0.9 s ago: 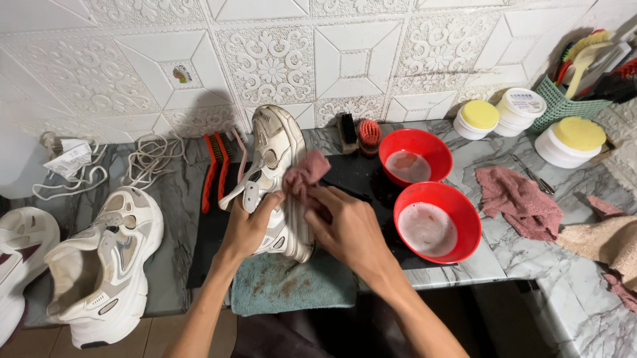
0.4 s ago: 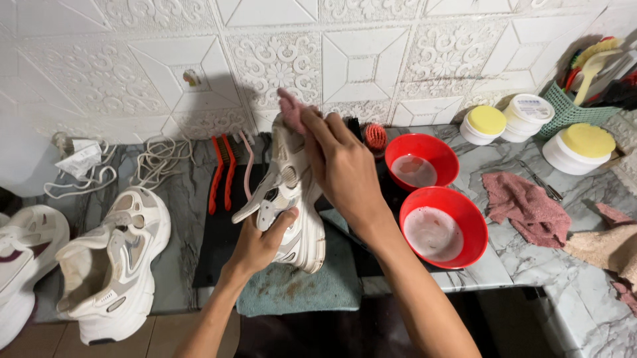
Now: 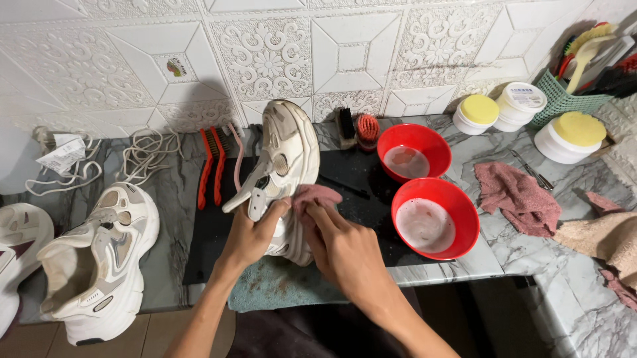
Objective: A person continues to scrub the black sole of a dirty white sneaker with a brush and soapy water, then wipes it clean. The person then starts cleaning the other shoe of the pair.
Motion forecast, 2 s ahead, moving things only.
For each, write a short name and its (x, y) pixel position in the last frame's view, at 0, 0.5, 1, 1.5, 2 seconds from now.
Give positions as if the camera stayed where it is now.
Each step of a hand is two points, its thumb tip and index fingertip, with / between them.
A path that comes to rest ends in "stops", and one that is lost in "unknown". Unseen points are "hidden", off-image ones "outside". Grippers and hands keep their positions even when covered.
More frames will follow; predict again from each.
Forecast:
dirty white sneaker: (286, 174) (276, 177) (271, 176) (260, 176) (256, 173)
pink cloth: (317, 197) (502, 168) (472, 168) stops
black toothbrush: (336, 227) (336, 227) (336, 227) (384, 187) (428, 151)
left hand: (285, 206)/(287, 198) (303, 226)/(284, 214) (293, 224)/(283, 230) (276, 229)/(272, 237) (278, 216)/(278, 202)
right hand: (309, 229)/(304, 218) (530, 148)/(520, 121) (358, 215)/(359, 201) (346, 189)/(352, 182) (441, 164)/(439, 156)

